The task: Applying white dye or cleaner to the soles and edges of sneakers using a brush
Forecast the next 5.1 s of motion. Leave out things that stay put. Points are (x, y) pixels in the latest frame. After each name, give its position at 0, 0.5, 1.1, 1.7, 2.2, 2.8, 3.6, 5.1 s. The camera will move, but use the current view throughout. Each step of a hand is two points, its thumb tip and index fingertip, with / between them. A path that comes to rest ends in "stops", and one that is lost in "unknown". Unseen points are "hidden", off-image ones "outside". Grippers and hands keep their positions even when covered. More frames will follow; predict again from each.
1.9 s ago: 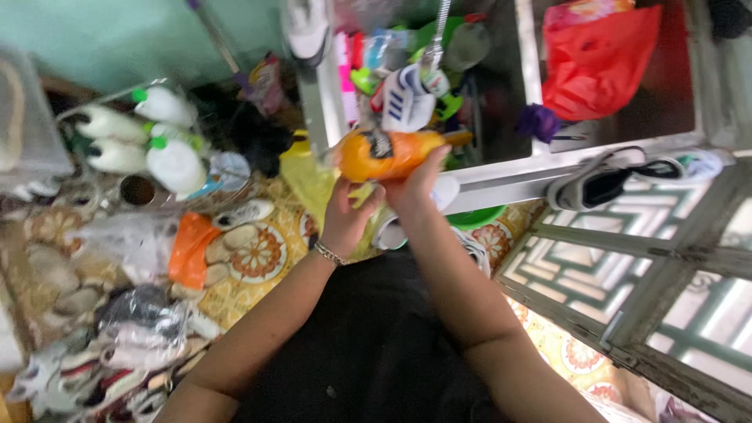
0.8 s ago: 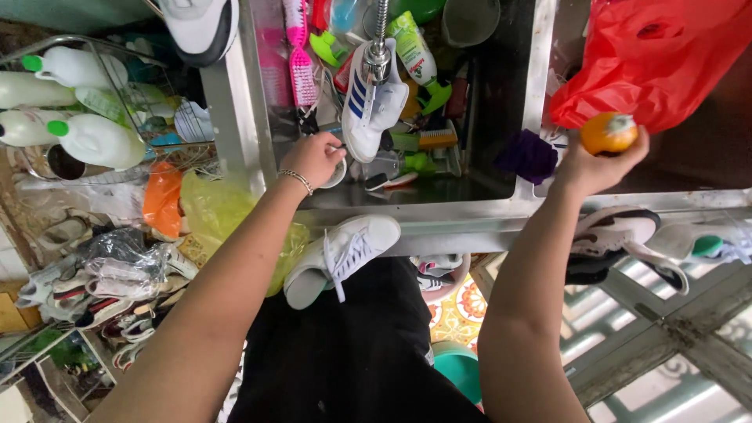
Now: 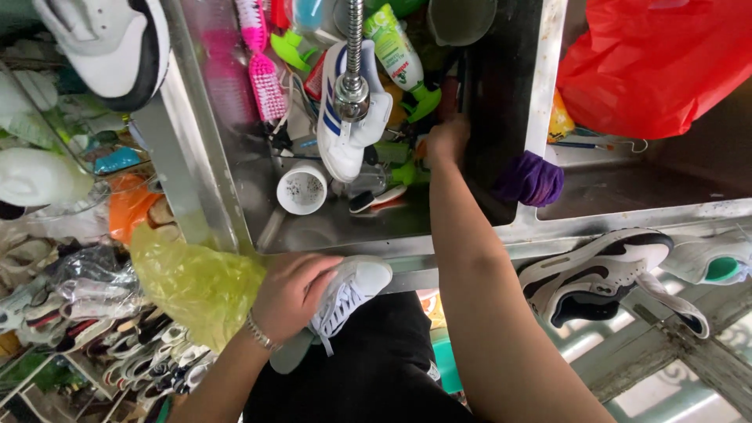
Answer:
thin blue paintbrush: hidden hidden hidden (479, 213) hidden hidden (456, 275) outside
left hand: (334, 272)/(343, 259) (320, 284)/(327, 275) (318, 286)/(327, 275) (334, 279)/(309, 230) (292, 343)/(302, 323) (293, 325)/(298, 310) (351, 400)/(345, 355) outside
right hand: (445, 119)/(446, 118) (461, 76)/(465, 70) (481, 74)/(482, 79) (559, 222)/(552, 222) (408, 131)/(414, 131) (405, 133)/(404, 133) (409, 307)/(400, 315) (296, 422)/(297, 417)

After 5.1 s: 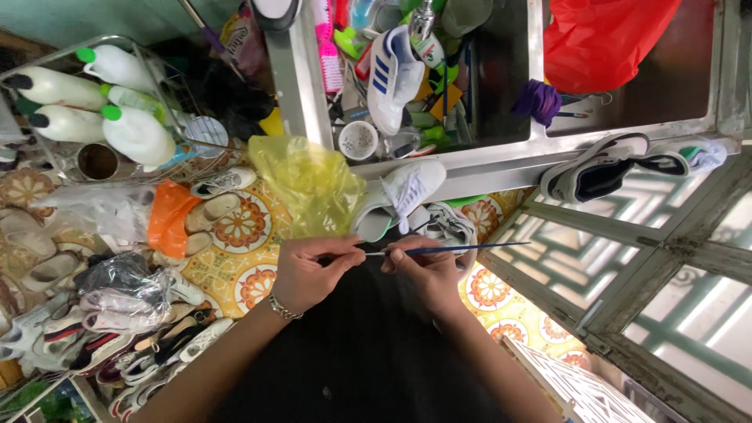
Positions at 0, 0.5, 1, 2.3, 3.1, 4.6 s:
thin blue paintbrush: (444, 249) (490, 122) hidden hidden (466, 140) (342, 244)
white sneaker with blue stripes: (394, 79) (394, 79) (393, 79) (416, 47) stops
left hand: (354, 248)/(358, 241) (392, 196)/(382, 178) (401, 177)/(407, 166) (386, 193)/(393, 183) (397, 144)/(384, 119) (255, 274)/(272, 277)
right hand: (393, 252)/(393, 249) (482, 118)/(483, 122) (403, 109)/(410, 91) (389, 147)/(387, 142) (520, 122)/(503, 126) (317, 248)/(317, 246)

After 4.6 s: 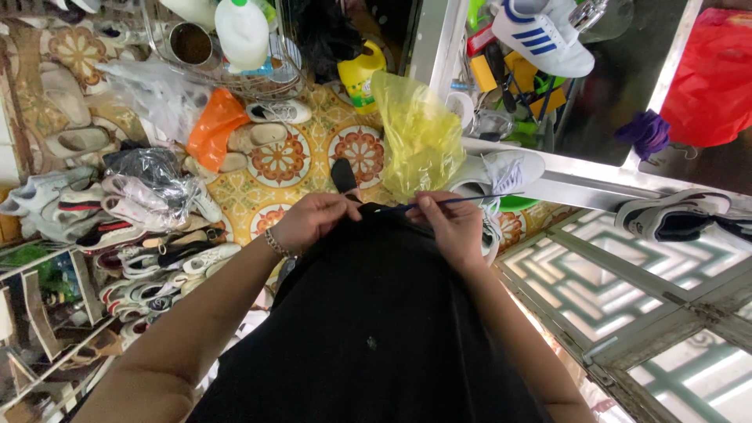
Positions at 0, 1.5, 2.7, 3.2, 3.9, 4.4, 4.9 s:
thin blue paintbrush: (447, 201) (541, 164) (617, 150) (484, 138) (472, 145) (471, 147) (480, 146)
white sneaker with green insole: (493, 176) (487, 197) (380, 158) (340, 177) (378, 168) stops
left hand: (351, 203)/(363, 211) (436, 216)/(438, 208) (407, 176)/(355, 130) (354, 184)/(324, 148) (375, 162)/(373, 144) (381, 166)/(377, 150) (395, 167)/(377, 142)
right hand: (422, 197)/(418, 195) (520, 195)/(528, 178) (595, 143)/(564, 142) (466, 132)/(470, 130) (459, 137)/(461, 138) (464, 140)/(464, 140) (481, 140)/(478, 140)

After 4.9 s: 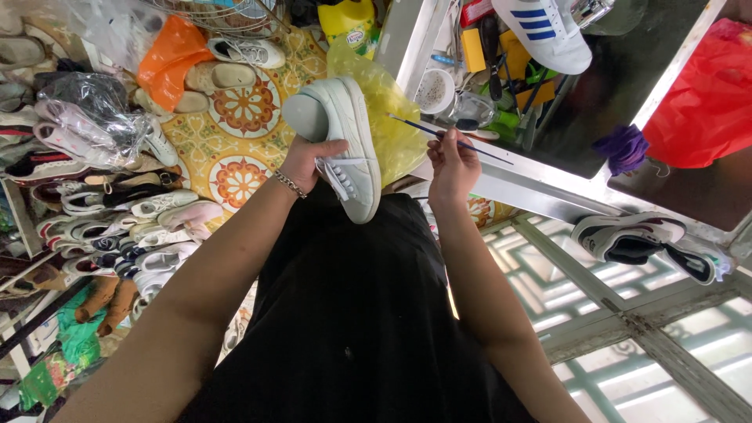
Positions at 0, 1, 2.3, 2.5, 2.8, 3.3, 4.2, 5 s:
thin blue paintbrush: (450, 139) (494, 160) (574, 298) (577, 310) (578, 343) (574, 356) (582, 379) hidden
white sneaker with green insole: (340, 146) (365, 224) (417, 321) (417, 336) (420, 338) (416, 349) (440, 347) (452, 325)
left hand: (354, 149)/(340, 116) (357, 246)/(340, 107) (429, 347)/(457, 195) (433, 379)/(453, 202) (431, 352)/(457, 229) (428, 365)/(450, 240) (453, 365)/(484, 228) (474, 344)/(494, 204)
right hand: (452, 132)/(450, 132) (495, 149)/(492, 147) (591, 314)/(603, 319) (596, 326)/(612, 328) (598, 357)/(612, 361) (593, 373)/(610, 380) (584, 389)/(603, 396) (579, 316)/(541, 292)

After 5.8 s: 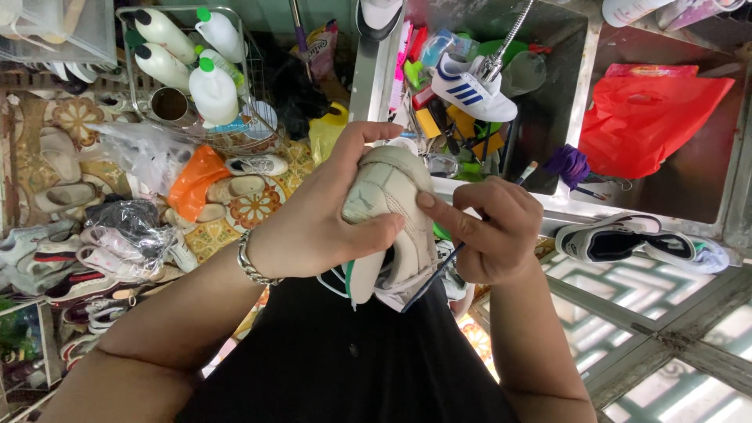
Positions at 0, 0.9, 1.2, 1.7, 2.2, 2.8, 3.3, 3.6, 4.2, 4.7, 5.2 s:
thin blue paintbrush: (468, 239) (508, 250) (478, 259) (503, 231) (470, 219) (437, 206) (438, 172) (439, 154) (433, 186) (404, 181) (406, 185)
white sneaker with green insole: (390, 223) (403, 227) (401, 228) (375, 209) (429, 195) (404, 177) (389, 180) (353, 170) (294, 171) (305, 169) (321, 172)
left hand: (400, 217)/(400, 136) (413, 233)/(413, 137) (413, 231)/(408, 137) (386, 182)/(377, 131) (315, 150)/(370, 184) (347, 260)/(323, 170) (382, 269)/(386, 214) (363, 236)/(359, 200) (325, 210)/(312, 200) (320, 217)/(318, 207) (330, 222)/(332, 211)
right hand: (468, 221)/(426, 200) (480, 214)/(489, 172) (462, 233)/(480, 183) (464, 230)/(477, 181) (541, 193)/(527, 126) (472, 93)/(429, 93) (409, 75)/(370, 88) (468, 98)/(451, 93) (422, 179)/(427, 170) (391, 174)/(394, 166) (397, 178)/(399, 172)

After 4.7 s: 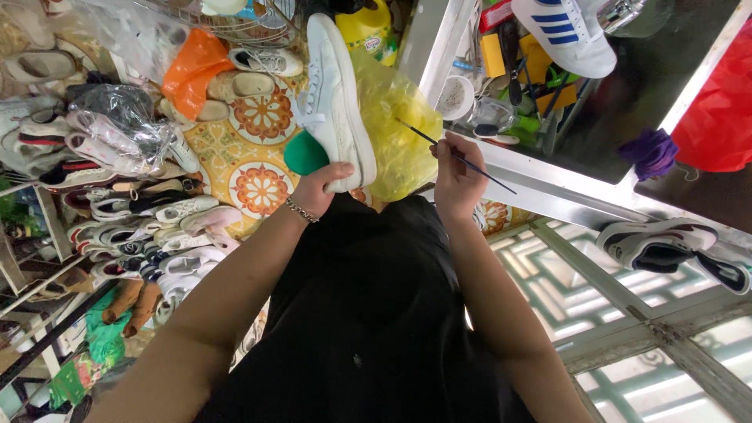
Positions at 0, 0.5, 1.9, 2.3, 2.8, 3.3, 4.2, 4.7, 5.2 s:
thin blue paintbrush: (456, 156) (453, 153) (517, 179) (494, 244) (487, 276) (461, 288) (464, 315) (469, 311) (477, 314)
white sneaker with green insole: (333, 108) (349, 108) (344, 93) (338, 89) (355, 81) (349, 80) (342, 91) (332, 94) (339, 95)
left hand: (345, 172)/(343, 158) (353, 171)/(356, 159) (381, 151)/(366, 131) (388, 157)/(377, 132) (402, 160)/(392, 131) (401, 159)/(389, 129) (396, 176)/(384, 144) stops
right hand: (441, 144)/(448, 136) (445, 143)/(448, 134) (529, 179)/(537, 161) (499, 242)/(512, 234) (474, 253)/(476, 256) (451, 285)/(442, 283) (454, 286)/(454, 292) (455, 284)/(455, 292) (464, 285)/(463, 293)

